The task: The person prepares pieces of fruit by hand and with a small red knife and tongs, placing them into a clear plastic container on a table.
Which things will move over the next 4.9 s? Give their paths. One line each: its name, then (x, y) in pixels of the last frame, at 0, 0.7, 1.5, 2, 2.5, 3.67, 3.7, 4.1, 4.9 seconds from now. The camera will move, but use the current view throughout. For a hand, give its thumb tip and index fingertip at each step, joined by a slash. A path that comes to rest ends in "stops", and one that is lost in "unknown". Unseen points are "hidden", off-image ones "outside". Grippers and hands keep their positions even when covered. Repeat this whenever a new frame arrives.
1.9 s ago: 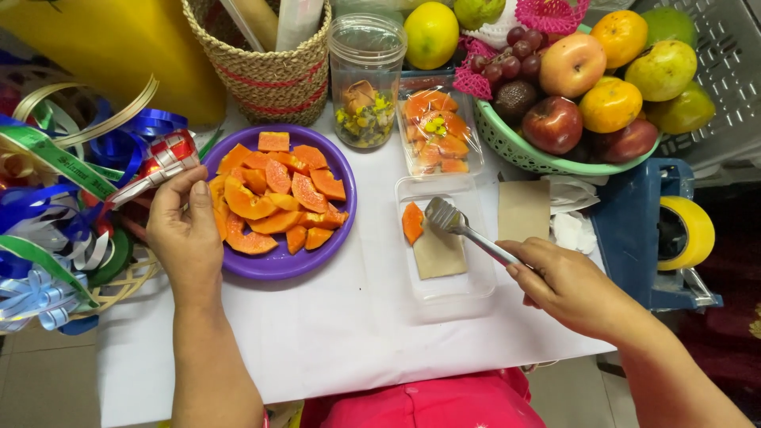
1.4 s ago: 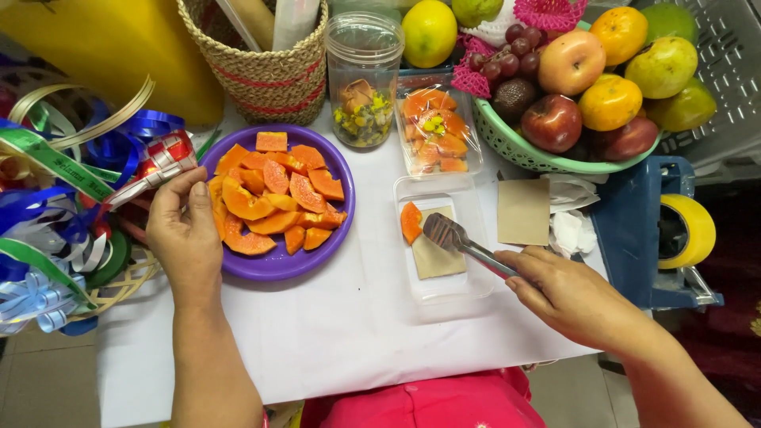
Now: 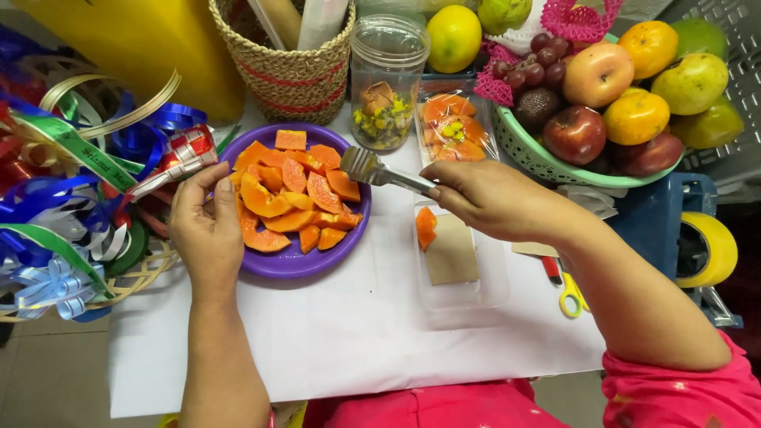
metal tongs: (400, 178) (344, 184) (370, 188) (362, 189) (338, 185) (343, 170) (342, 169) (331, 162) (338, 161)
right hand: (433, 191)/(431, 194) (380, 199)/(374, 190) (415, 201)/(416, 201) (404, 205)/(408, 210) (376, 201)/(377, 195) (381, 179)/(380, 177) (381, 178)/(382, 176) (366, 171)/(370, 164) (377, 157)/(370, 155)

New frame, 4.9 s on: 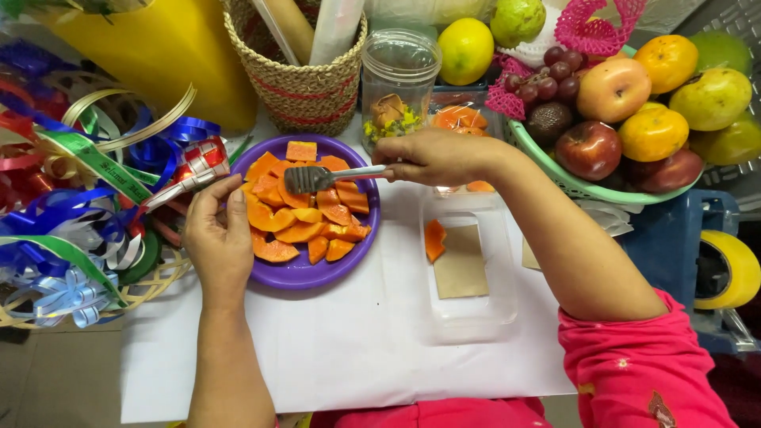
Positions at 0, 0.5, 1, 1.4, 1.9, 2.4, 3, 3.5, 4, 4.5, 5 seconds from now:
metal tongs: (347, 174) (351, 182) (360, 186) (426, 193) (528, 251) (525, 249) (533, 246) (517, 281) (504, 278) (502, 271) (517, 265)
orange papaya wedge: (293, 193) (294, 200) (296, 200) (354, 195) (464, 230) stops
left hand: (235, 192)/(237, 178) (236, 191)/(239, 179) (236, 191)/(239, 178) (235, 190)/(237, 178) (243, 194)/(243, 181) (241, 194)/(243, 180) (243, 194)/(244, 182) (416, 294)/(406, 262) (467, 345)/(456, 321) (437, 309)/(442, 321) (430, 302)/(430, 319)
right hand: (386, 171)/(379, 168) (385, 182)/(379, 181) (393, 184)/(382, 186) (474, 201)/(454, 198) (570, 272)/(555, 268) (565, 274)/(548, 263) (568, 282)/(580, 288) (564, 319)/(543, 276) (550, 309)/(531, 274) (547, 301)/(527, 269) (559, 301)/(546, 264)

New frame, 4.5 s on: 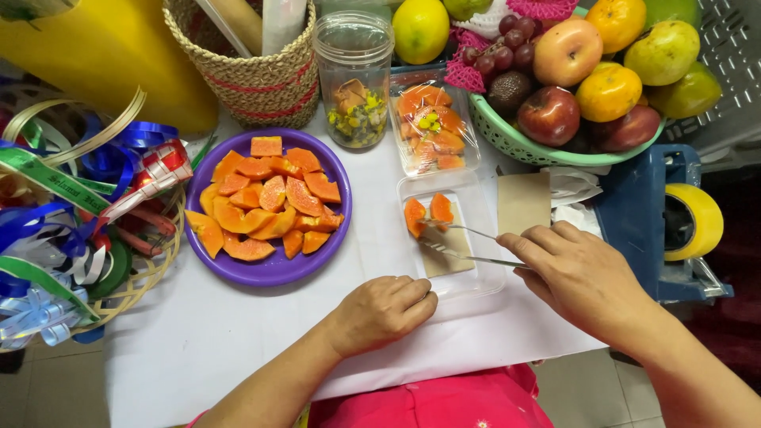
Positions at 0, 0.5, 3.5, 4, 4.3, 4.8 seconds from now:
metal tongs: (478, 246) (490, 238) (382, 159) (384, 150) (360, 168) (329, 174)
right hand: (524, 270)/(502, 241) (533, 269)/(519, 234) (427, 178)/(412, 144) (422, 174)/(414, 143) (396, 190)/(386, 160) (360, 193)/(358, 169)

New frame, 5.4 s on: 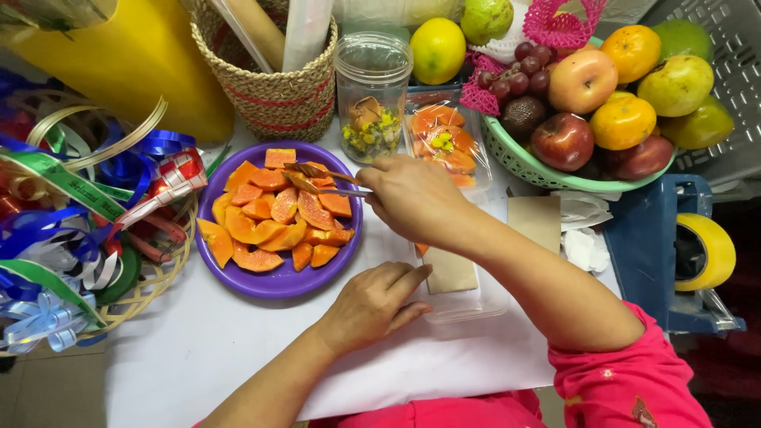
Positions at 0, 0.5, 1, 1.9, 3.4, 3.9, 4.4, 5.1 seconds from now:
metal tongs: (339, 184) (362, 173) (370, 169) (392, 202) (403, 223) (502, 236) (511, 269) (507, 281)
angular orange papaya piece: (301, 180) (305, 178) (309, 178) (340, 206) (340, 216) (425, 223) (442, 267) (433, 276)
right hand: (370, 199)/(371, 188) (392, 180)/(382, 169) (396, 181)/(386, 172) (423, 215)/(410, 208) (435, 233)/(421, 227) (547, 247)/(519, 241) (555, 276)/(532, 274) (548, 300)/(532, 284)

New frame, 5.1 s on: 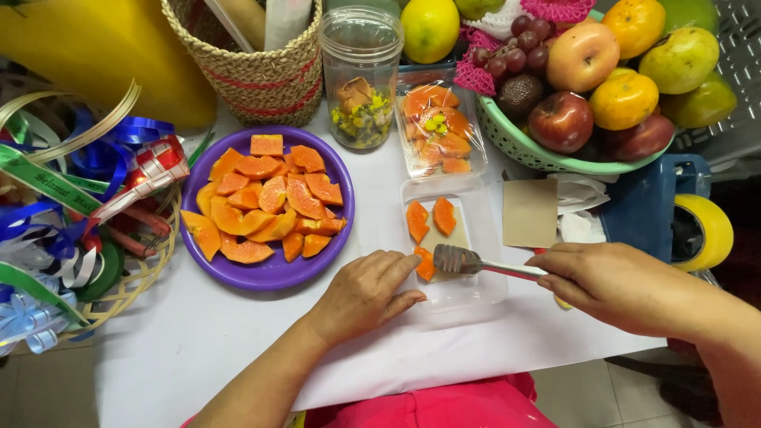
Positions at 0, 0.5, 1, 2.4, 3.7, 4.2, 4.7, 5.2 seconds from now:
metal tongs: (499, 267) (493, 256) (477, 218) (365, 175) (364, 167) (357, 160) (360, 157) (363, 153)
right hand: (541, 286)/(525, 270) (545, 277)/(522, 257) (525, 238)/(505, 224) (399, 189)/(413, 184) (393, 178)/(404, 176) (391, 172)/(408, 170) (391, 172)/(399, 169) (391, 163)/(392, 170)

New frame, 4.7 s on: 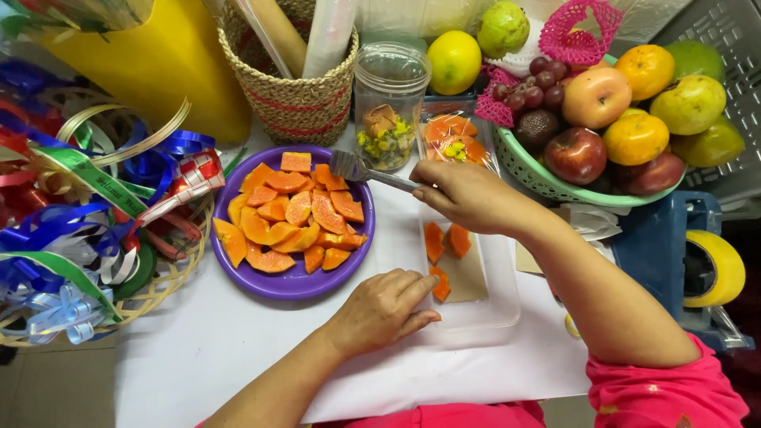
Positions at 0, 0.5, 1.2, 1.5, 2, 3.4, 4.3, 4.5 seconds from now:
metal tongs: (386, 178) (390, 174) (388, 175) (384, 183) (379, 185) (519, 258) (501, 255) (494, 265)
curved orange papaya piece: (331, 177) (328, 179) (324, 179) (319, 181) (320, 180) (468, 280) stops
right hand: (416, 194)/(423, 191) (416, 185)/(416, 192) (415, 183)/(412, 191) (412, 191)/(408, 191) (406, 194)/(395, 185) (566, 256)/(546, 254) (577, 293)/(568, 277) (559, 274)/(560, 278)

